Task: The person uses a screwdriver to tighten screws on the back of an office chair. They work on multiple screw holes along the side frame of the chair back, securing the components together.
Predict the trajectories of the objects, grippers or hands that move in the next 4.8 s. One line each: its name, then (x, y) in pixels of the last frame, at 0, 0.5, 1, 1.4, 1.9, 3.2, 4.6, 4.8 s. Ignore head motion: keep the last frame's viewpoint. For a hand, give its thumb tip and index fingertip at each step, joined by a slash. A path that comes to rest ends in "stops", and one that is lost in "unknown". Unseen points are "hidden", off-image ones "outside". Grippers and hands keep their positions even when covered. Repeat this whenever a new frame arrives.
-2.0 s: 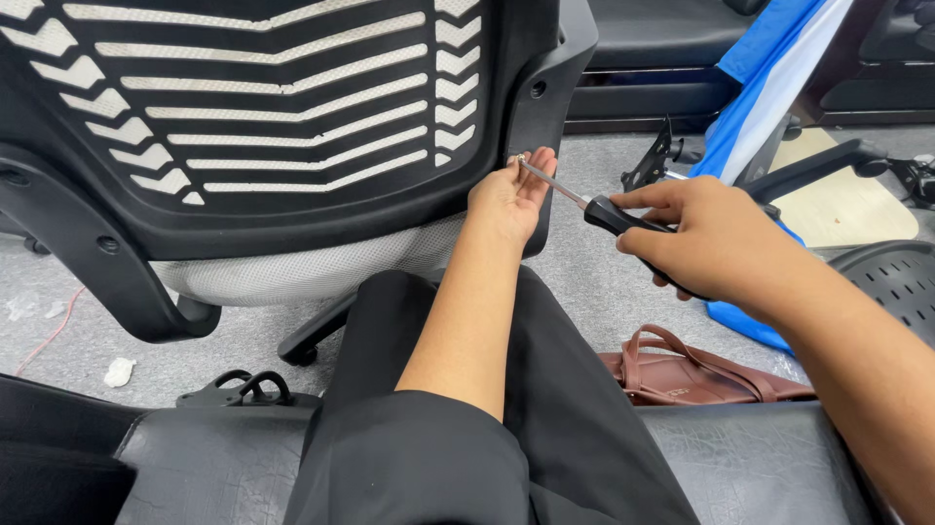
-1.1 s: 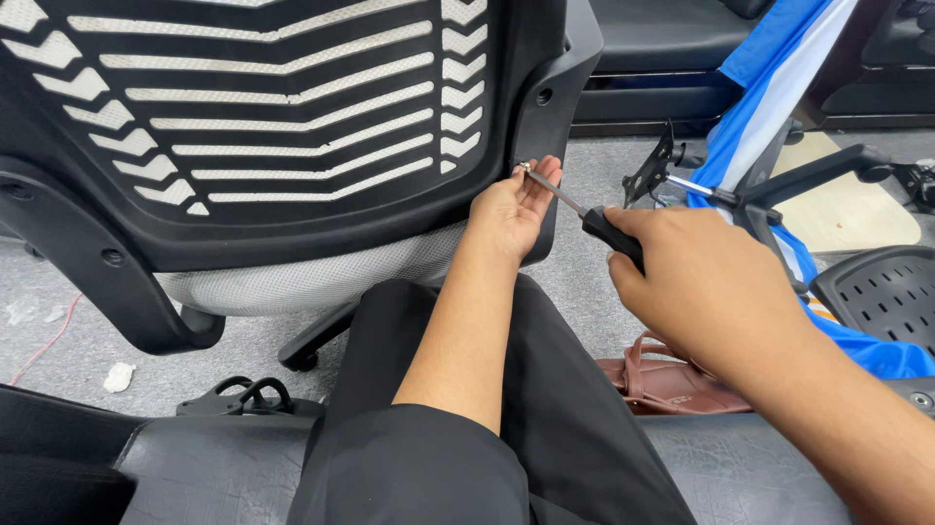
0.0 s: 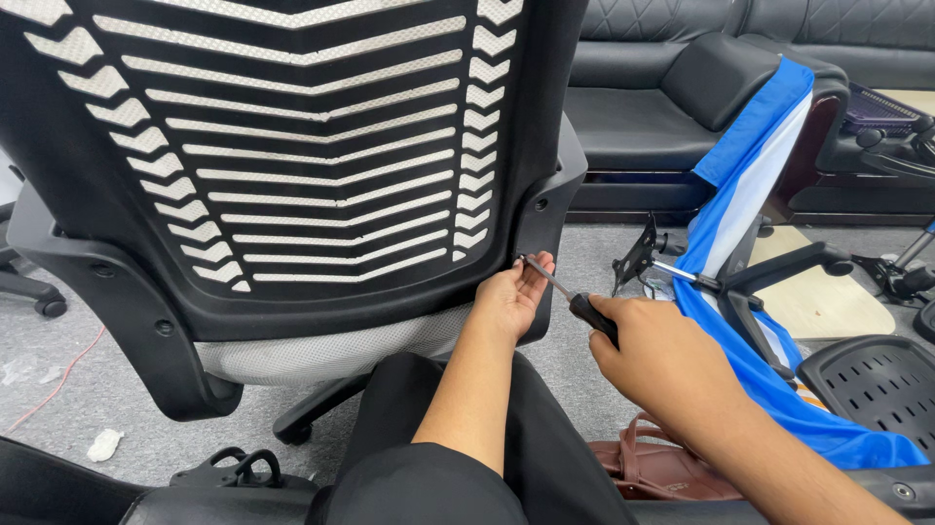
black-handled screwdriver: (586, 309) (586, 311) (586, 318) (583, 314) (574, 312) (587, 239) (565, 134) (562, 134)
small metal screw: (522, 258) (521, 259) (523, 260) (525, 257) (528, 258) (524, 260) (499, 276) (497, 278)
left hand: (516, 261)/(531, 259) (516, 261)/(531, 259) (515, 263)/(533, 259) (517, 260)/(535, 259) (521, 257)/(536, 258) (526, 265)/(531, 273) (504, 285)/(508, 288) (502, 286)/(507, 288)
right hand: (603, 337)/(596, 303) (599, 337)/(592, 305) (594, 345)/(594, 312) (593, 343)/(591, 305) (585, 340)/(585, 311) (559, 238)/(568, 242) (528, 143)/(537, 119) (526, 145)/(533, 120)

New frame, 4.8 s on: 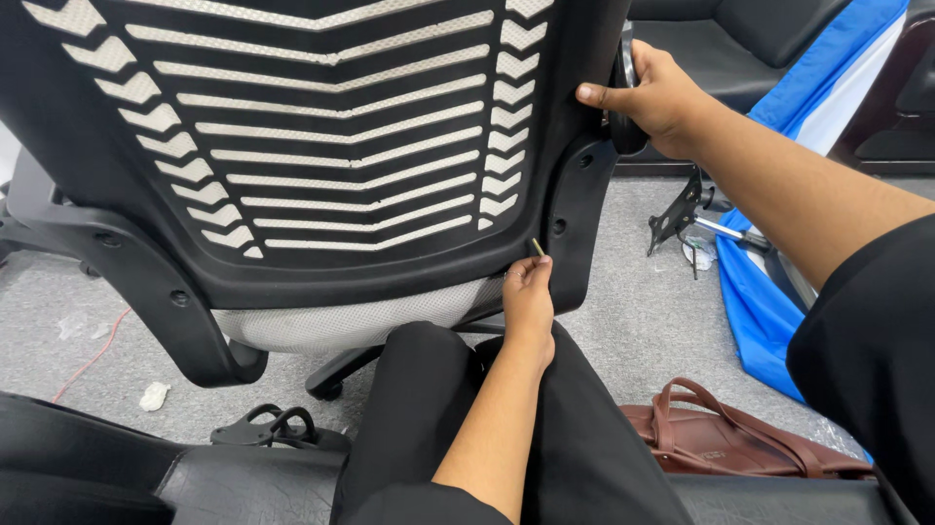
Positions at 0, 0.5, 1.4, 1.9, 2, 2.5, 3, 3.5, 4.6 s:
black-handled screwdriver: (624, 80) (629, 60) (660, 51) (678, 224) (662, 231) (625, 241) (601, 220) (605, 217) (608, 209)
small metal screw: (538, 248) (540, 244) (545, 242) (570, 232) (572, 232) (562, 227) (563, 227) (568, 233) (569, 231)
left hand: (544, 257)/(548, 259) (550, 255)/(554, 257) (556, 254)/(554, 261) (581, 238)/(587, 254) (581, 237)/(587, 253) (567, 232)/(575, 244) (571, 227)/(573, 246) (574, 230)/(571, 240) (535, 243)/(535, 237)
right hand: (581, 94)/(589, 63) (584, 73)/(592, 47) (617, 62)/(629, 48) (636, 256)/(645, 241) (623, 265)/(632, 252) (591, 273)/(595, 268) (571, 253)/(572, 247) (575, 249)/(581, 237) (578, 236)/(575, 238)

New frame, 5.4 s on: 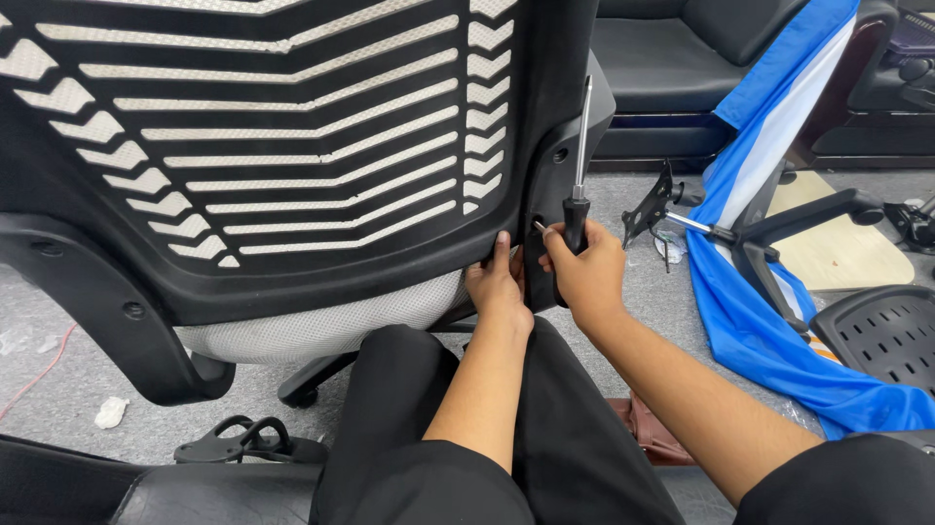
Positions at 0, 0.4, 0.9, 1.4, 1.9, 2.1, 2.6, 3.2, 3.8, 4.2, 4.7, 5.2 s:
left hand: (504, 234)/(501, 238) (507, 235)/(502, 237) (506, 232)/(496, 232) (506, 230)/(493, 232) (503, 239)/(505, 234) (505, 241)/(505, 237) (505, 242)/(504, 240) (502, 240)/(503, 239) (506, 234)/(500, 233) (503, 241)/(503, 236) (501, 241)/(498, 236) (525, 244)/(502, 230)

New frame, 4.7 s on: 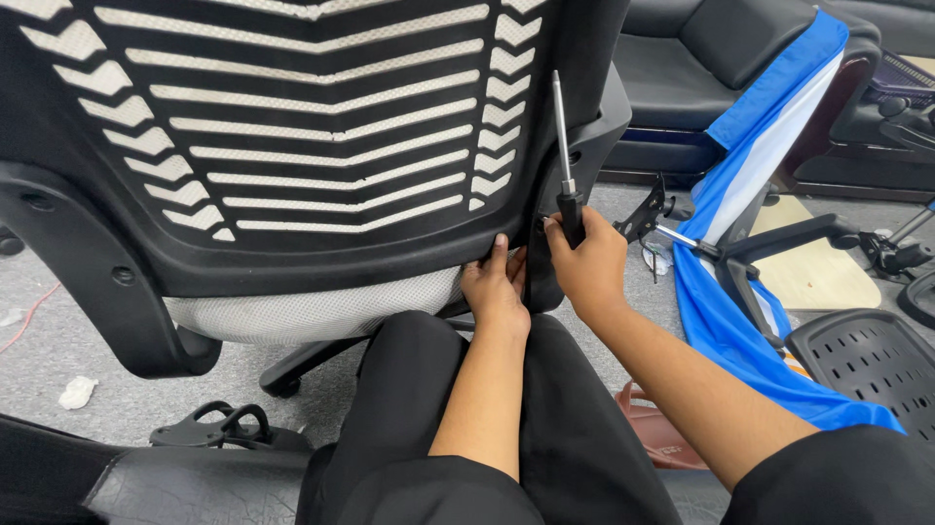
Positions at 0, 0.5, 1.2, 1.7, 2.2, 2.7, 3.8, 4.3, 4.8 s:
black-handled screwdriver: (570, 195) (572, 195) (569, 198) (572, 195) (588, 200) (576, 204) (617, 209) (600, 214) (598, 222)
small metal screw: (545, 220) (547, 217) (546, 221) (545, 219) (545, 221) hidden (569, 233) (560, 234) (567, 244)
left hand: (502, 237)/(498, 232) (525, 240)/(502, 226) (518, 225)/(512, 223) (516, 233)/(515, 229) (527, 233)/(517, 225) (530, 231)/(517, 223) (518, 233)/(517, 231) stops
right hand: (549, 225)/(559, 226) (550, 222)/(557, 225) (548, 228)/(552, 231) (546, 224)/(551, 226) (552, 223)/(554, 225) (544, 226)/(549, 229) (587, 233)/(583, 235) (576, 242)/(573, 239) (568, 247)/(574, 249)

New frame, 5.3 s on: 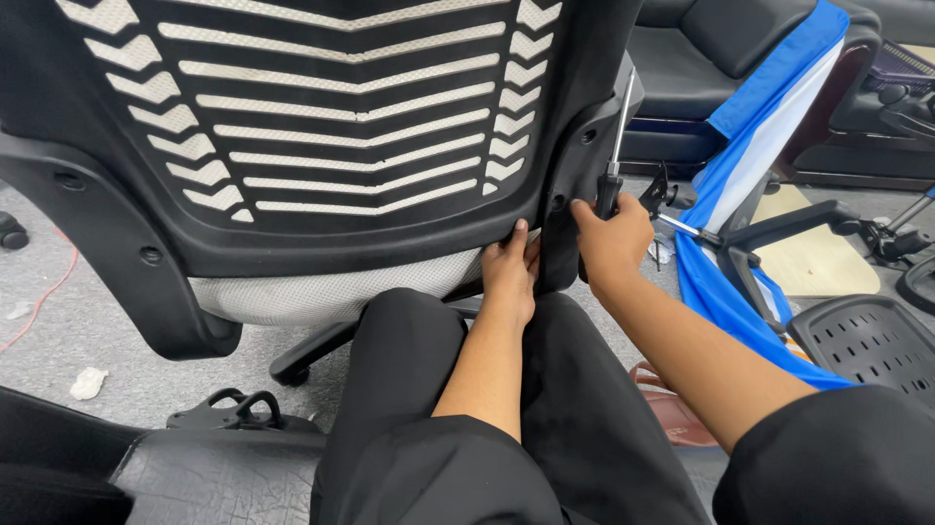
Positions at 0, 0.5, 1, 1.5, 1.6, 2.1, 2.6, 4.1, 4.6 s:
black-handled screwdriver: (609, 181) (629, 275) (619, 279) (614, 265) (610, 269) (614, 269) (629, 282) (602, 194) (605, 188)
small metal screw: (588, 269) (601, 309) (595, 319) (587, 296) (578, 300) (583, 306) (609, 326) (565, 214) hidden
left hand: (522, 221)/(524, 220) (522, 218)/(524, 220) (520, 217)/(521, 218) (522, 220)/(523, 221) (522, 221)/(524, 220) (516, 218)/(520, 218) (518, 199)/(517, 203) stops
right hand: (576, 205)/(594, 217) (607, 301)/(611, 309) (603, 299)/(610, 311) (594, 278)/(602, 286) (586, 284)/(594, 292) (593, 288)/(600, 296) (615, 309)/(622, 319) (571, 217)/(572, 216) (570, 203)/(573, 207)

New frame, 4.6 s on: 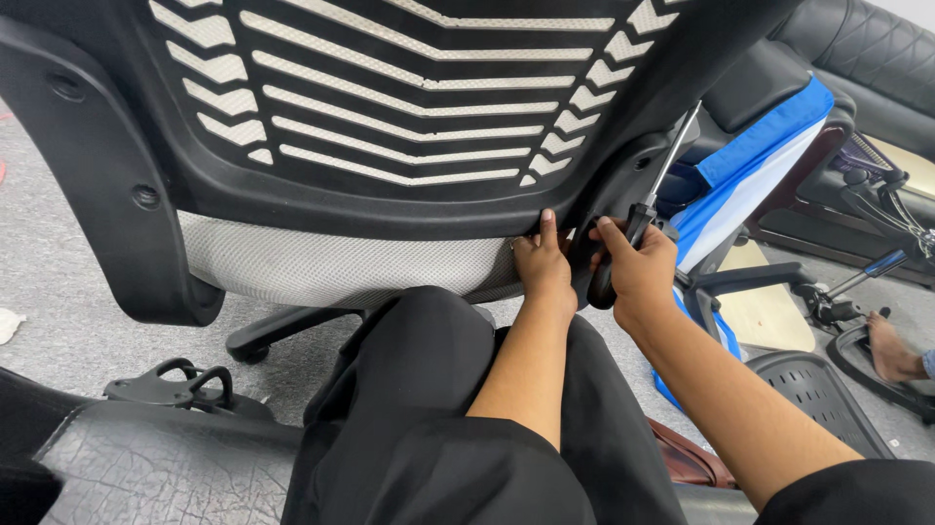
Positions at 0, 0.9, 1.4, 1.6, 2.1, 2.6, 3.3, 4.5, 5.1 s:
black-handled screwdriver: (640, 214) (641, 216) (640, 219) (638, 219) (631, 221) (635, 215) (654, 225) (660, 315) (649, 312)
left hand: (546, 210)/(551, 218) (552, 213)/(538, 208) (559, 210)/(560, 214) (584, 224)/(573, 218) (568, 218)/(555, 211) (557, 212)/(552, 212) (585, 225)/(555, 202) stops
right hand: (603, 222)/(603, 227) (600, 224)/(604, 228) (602, 227)/(604, 226) (599, 228)/(600, 226) (594, 226)/(595, 229) (595, 221)/(599, 225) (618, 237)/(617, 237) (660, 329)/(649, 318) (655, 319)/(630, 330)

